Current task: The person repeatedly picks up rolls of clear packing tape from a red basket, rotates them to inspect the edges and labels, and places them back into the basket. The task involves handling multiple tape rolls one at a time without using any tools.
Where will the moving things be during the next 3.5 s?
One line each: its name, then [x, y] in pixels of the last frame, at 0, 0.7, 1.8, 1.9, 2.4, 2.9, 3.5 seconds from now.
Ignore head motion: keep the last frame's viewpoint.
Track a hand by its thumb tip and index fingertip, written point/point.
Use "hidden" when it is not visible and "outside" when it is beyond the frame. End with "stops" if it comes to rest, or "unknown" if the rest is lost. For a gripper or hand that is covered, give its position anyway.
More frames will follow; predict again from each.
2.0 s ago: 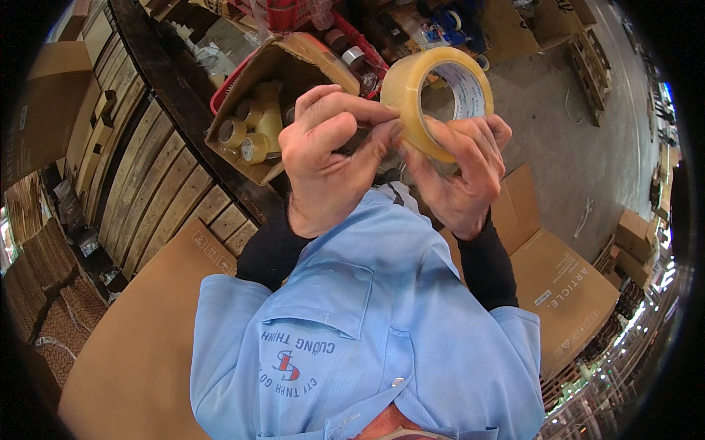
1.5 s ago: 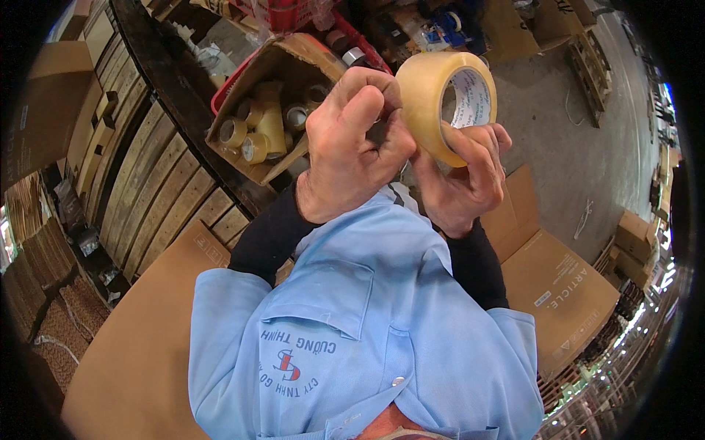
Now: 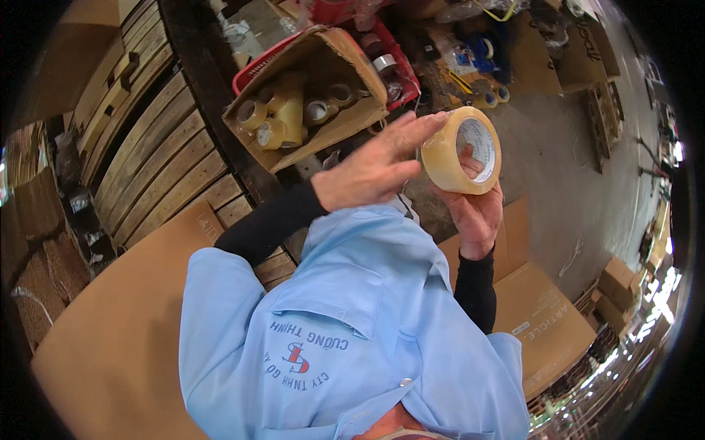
clear packing tape roll: [462, 151] [273, 128] [250, 129] [245, 121] stops
clear packing tape roll: [318, 111] [318, 111] [318, 111] [318, 111] [316, 111] [333, 93] [365, 98]
left hand: [405, 175]/[409, 166] [262, 136]/[255, 133] [246, 142]/[235, 143] [241, 139]/[229, 139] [322, 128]/[322, 122] [314, 104]/[320, 99] [330, 91]/[348, 73]
right hand: [486, 158]/[473, 148] [342, 146]/[336, 144] [388, 148]/[384, 149] [393, 146]/[389, 148] [414, 172]/[411, 171] [407, 131]/[406, 125] [405, 139]/[405, 78]

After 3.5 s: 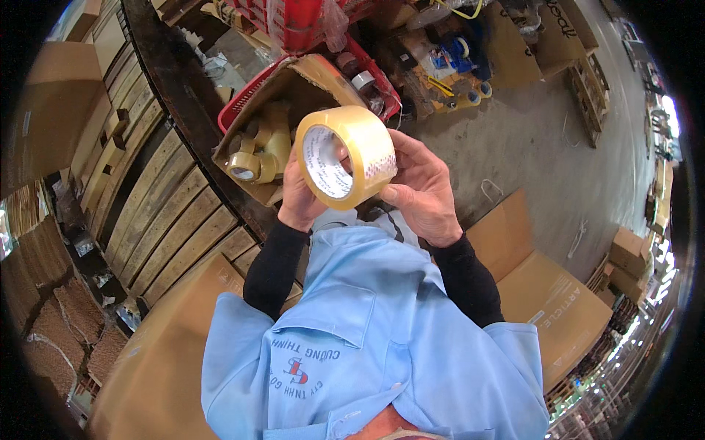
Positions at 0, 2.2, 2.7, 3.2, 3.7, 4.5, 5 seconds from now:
clear packing tape roll: [345, 156] [307, 125] [313, 127] [317, 121] [317, 121] [317, 121] hidden
clear packing tape roll: [343, 110] [343, 110] [343, 110] [343, 112] [321, 143] [284, 134] [311, 130]
left hand: [314, 145]/[328, 124] [276, 127]/[290, 119] [334, 126]/[329, 116] [343, 116]/[342, 110] [284, 142]/[304, 139] [281, 127]/[276, 128] [331, 125]/[316, 117]
right hand: [384, 194]/[379, 128] [361, 152]/[366, 141] [379, 182]/[382, 173] [402, 183]/[404, 179] [368, 144]/[361, 134] [404, 194]/[403, 183] [449, 182]/[448, 179]

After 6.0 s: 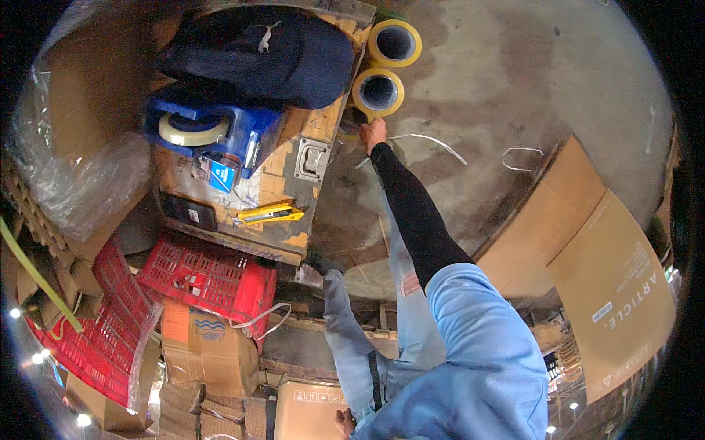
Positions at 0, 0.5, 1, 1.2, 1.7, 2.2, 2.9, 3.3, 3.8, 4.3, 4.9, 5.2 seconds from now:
plastic-wrapped stack of tape rolls: [349, 154] [352, 178] outside outside outside outside outside outside outside [228, 415] [263, 231] [176, 369]
stack of two tape rolls: hidden [394, 194] outside outside outside outside outside outside outside [301, 423] [352, 387] [178, 395]
left hand: [348, 408]/[349, 407] [344, 407]/[344, 405] outside/[230, 414] outside outside outside outside outside outside [234, 380]/[236, 363] [266, 234]/[291, 200] [222, 349]/[232, 324]
right hand: [356, 123]/[367, 115] [403, 195]/[395, 179] outside outside outside outside outside outside outside outside/[271, 396] [314, 402]/[314, 336] [122, 400]/[147, 354]

